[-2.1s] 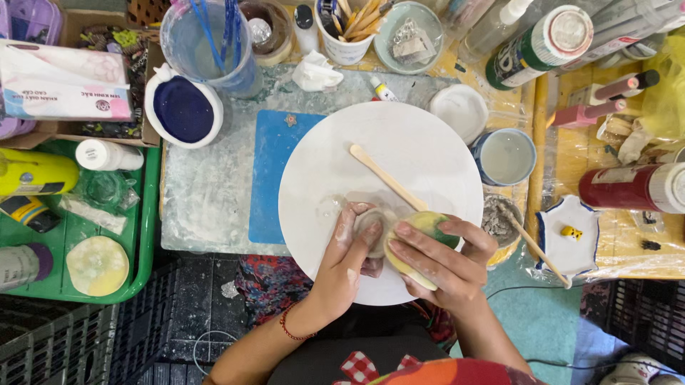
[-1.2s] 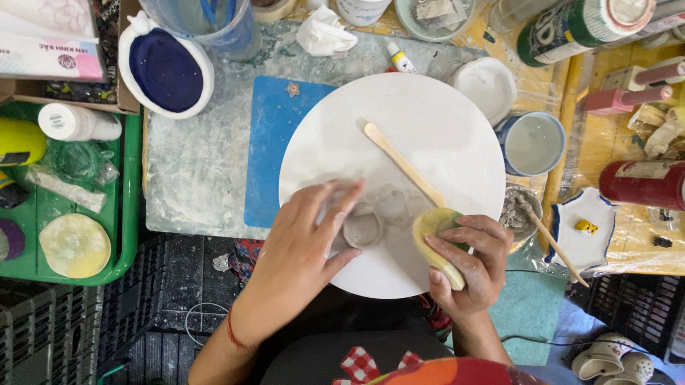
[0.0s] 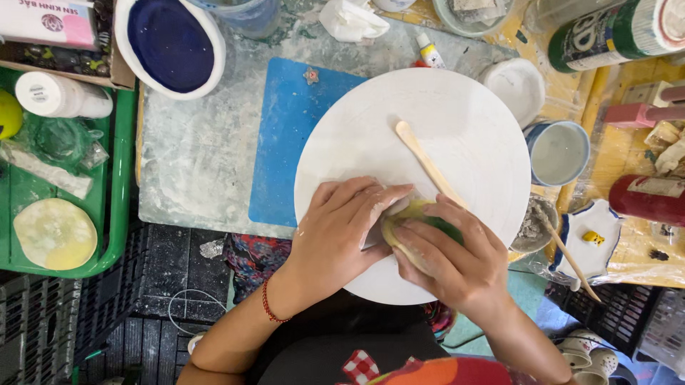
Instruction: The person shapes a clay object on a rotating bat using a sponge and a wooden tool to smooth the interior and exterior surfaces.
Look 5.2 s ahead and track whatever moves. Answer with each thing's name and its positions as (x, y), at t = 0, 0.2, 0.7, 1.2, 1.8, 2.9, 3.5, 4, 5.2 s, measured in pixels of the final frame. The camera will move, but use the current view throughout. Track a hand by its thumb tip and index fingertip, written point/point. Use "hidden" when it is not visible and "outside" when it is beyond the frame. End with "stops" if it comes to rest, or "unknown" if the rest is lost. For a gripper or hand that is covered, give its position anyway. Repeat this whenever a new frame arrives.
small grey clay cup: (383, 227) (383, 228) (396, 223) (390, 221) (386, 222) (391, 224) (390, 221) (383, 222) (394, 220)
round yellow-green sponge: (417, 228) (417, 224) (430, 228) (425, 228) (419, 228) (412, 236) (419, 226) (427, 214) (432, 245)
left hand: (393, 247)/(408, 188) (394, 249)/(410, 195) (401, 248)/(407, 195) (405, 244)/(399, 193) (398, 243)/(398, 194) (395, 241)/(387, 205) stops
right hand: (398, 247)/(403, 230) (398, 235)/(401, 221) (408, 244)/(420, 229) (419, 232)/(425, 217) (404, 251)/(408, 237) (398, 259)/(404, 238) (408, 257)/(405, 232) (410, 233)/(410, 218) (420, 262)/(423, 250)

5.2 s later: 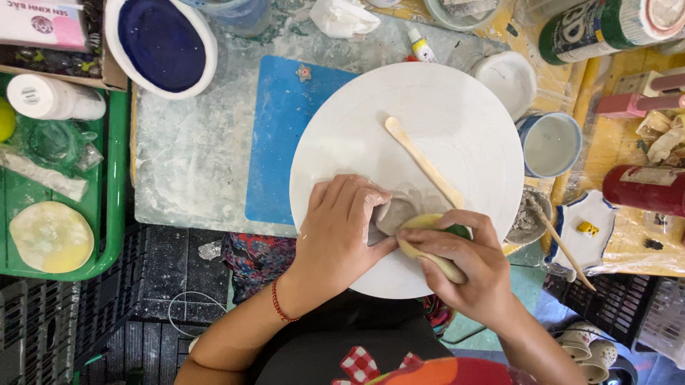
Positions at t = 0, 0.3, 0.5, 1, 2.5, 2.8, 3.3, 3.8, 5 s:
small grey clay cup: (393, 216) (383, 221) (380, 219) (387, 218) (390, 208) (378, 218) (388, 210) (387, 203) (400, 223)
round yellow-green sponge: (430, 240) (420, 222) (412, 223) (417, 216) (418, 225) (409, 218) (484, 202) (505, 225) (418, 229)
left hand: (395, 238)/(386, 198) (394, 240)/(387, 200) (392, 235)/(387, 195) (394, 239)/(396, 195) (389, 233)/(398, 180) (385, 236)/(404, 179) (399, 235)/(396, 180) (393, 237)/(392, 175) (377, 215)/(411, 205)
right hand: (419, 257)/(422, 245) (403, 227)/(412, 218) (392, 231)/(402, 222) (407, 254)/(405, 237) (401, 240)/(406, 220) (396, 242)/(397, 222) (461, 220)/(468, 203) (527, 250)/(516, 226) (387, 248)/(407, 250)

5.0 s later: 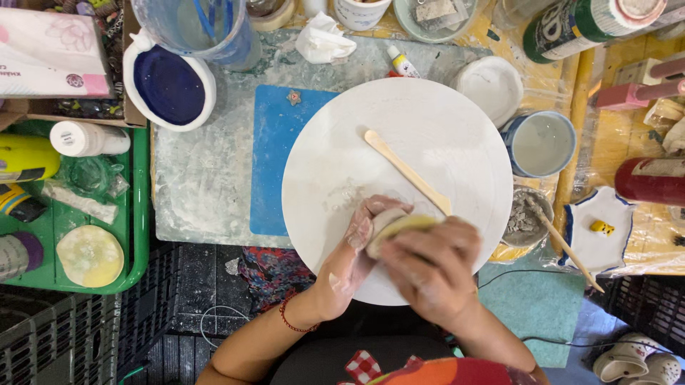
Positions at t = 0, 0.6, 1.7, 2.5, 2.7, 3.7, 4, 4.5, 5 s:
small grey clay cup: (385, 227) (404, 259) (389, 246) (390, 253) (389, 253) (384, 248) (390, 248) (384, 240) (376, 256)
round yellow-green sponge: (405, 232) (452, 190) (460, 254) (460, 231) (470, 242) (431, 254) (407, 268) (434, 252) (444, 208)
left hand: (360, 220)/(397, 210) (380, 240)/(418, 230) (356, 227)/(404, 222) (356, 232)/(405, 223) (357, 231)/(410, 227) (354, 230)/(396, 221) (367, 242)/(411, 231) (354, 221)/(391, 215) (343, 241)/(380, 225)
right hand: (378, 252)/(392, 253) (426, 206)/(441, 215) (427, 254)/(447, 270) (427, 231)/(438, 250) (435, 243)/(446, 261) (405, 266)/(416, 272) (381, 290)/(391, 287) (409, 268)/(419, 271) (427, 220)/(439, 222)

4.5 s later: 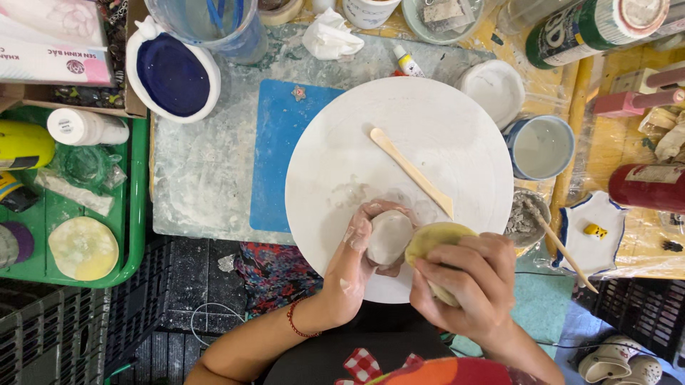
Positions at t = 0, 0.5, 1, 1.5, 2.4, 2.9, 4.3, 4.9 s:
small grey clay cup: (389, 237) (382, 252) (381, 248) (381, 253) (380, 218) (372, 223) (331, 229) (372, 229)
round yellow-green sponge: (439, 250) (449, 207) (435, 243) (468, 217) (462, 220) (472, 223) (473, 160) (466, 155)
flat wooden modeling tool: (412, 171) (412, 171) (412, 171) (412, 171) (412, 171) (412, 171) (384, 178) (410, 170)
left hand: (360, 217)/(396, 213) (350, 237)/(386, 222) (353, 220)/(396, 225) (356, 220)/(401, 231) (369, 251)/(385, 186) (371, 229)/(355, 231) (328, 235)/(351, 204) (381, 250)/(380, 219)
right hand: (413, 266)/(424, 269) (432, 219)/(444, 220) (406, 258)/(414, 269) (434, 231)/(441, 248) (446, 231)/(455, 229) (469, 239)/(471, 225) (398, 191)/(405, 177) (420, 186)/(430, 171)

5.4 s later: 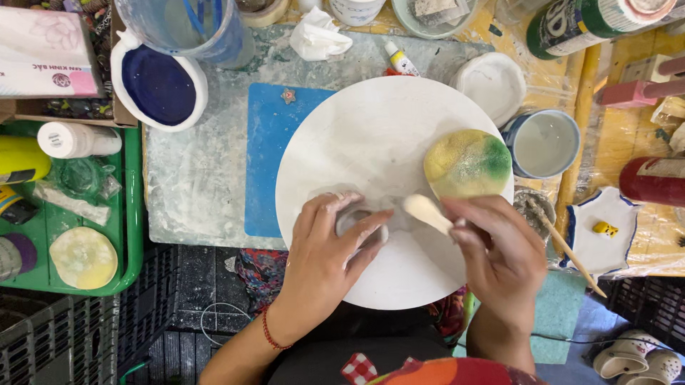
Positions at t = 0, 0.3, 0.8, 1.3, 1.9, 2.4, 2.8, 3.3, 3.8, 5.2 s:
small grey clay cup: (361, 228) (352, 231) (356, 218) (367, 228) (378, 237) (374, 238) (374, 239) (373, 243) (369, 232) (384, 244)
flat wooden modeling tool: (432, 217) (497, 269) (454, 262) (410, 220) (422, 233) (413, 230) (414, 231) (425, 221) (422, 236) (407, 195)
left hand: (380, 242)/(388, 211) (369, 258)/(379, 237) (379, 242)/(360, 194) (368, 248)/(379, 204) (392, 256)/(373, 215) (385, 256)/(364, 228) (386, 257)/(366, 235) (386, 262)/(376, 212) (382, 253)/(367, 202) (396, 284)/(384, 219)
right hand: (450, 219)/(455, 199) (487, 272)/(487, 256) (454, 328)/(444, 261) (424, 264)/(421, 233) (447, 257)/(441, 230) (455, 275)/(432, 229) (452, 271)/(433, 231) (446, 242)/(445, 223) (442, 258)/(437, 235) (421, 264)/(434, 214)

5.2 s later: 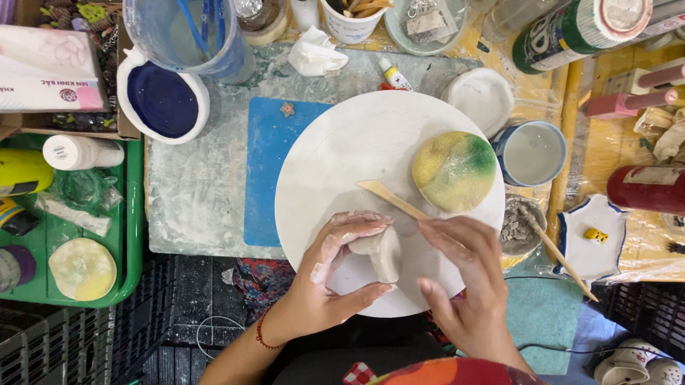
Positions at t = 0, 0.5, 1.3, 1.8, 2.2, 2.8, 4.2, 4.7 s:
small grey clay cup: (381, 252) (403, 269) (353, 249) (365, 246) (369, 253) (384, 282) (377, 257) (374, 264)
round yellow-green sponge: (454, 170) (454, 170) (467, 190) (407, 262) (411, 258) (427, 281) (410, 286) (428, 260)
left hand: (392, 292)/(381, 229) (399, 313)/(408, 228) (333, 240)/(380, 230) (364, 247)/(382, 231) (360, 242)/(392, 234) (373, 267)/(403, 255) (364, 245)/(390, 236) (366, 265)/(388, 246)
right hand: (416, 272)/(428, 224) (453, 246)/(452, 223) (427, 211)/(503, 143) (368, 280)/(365, 271) (378, 275)/(386, 261) (395, 302)/(404, 281) (367, 290)/(379, 291) (385, 270)/(395, 271)

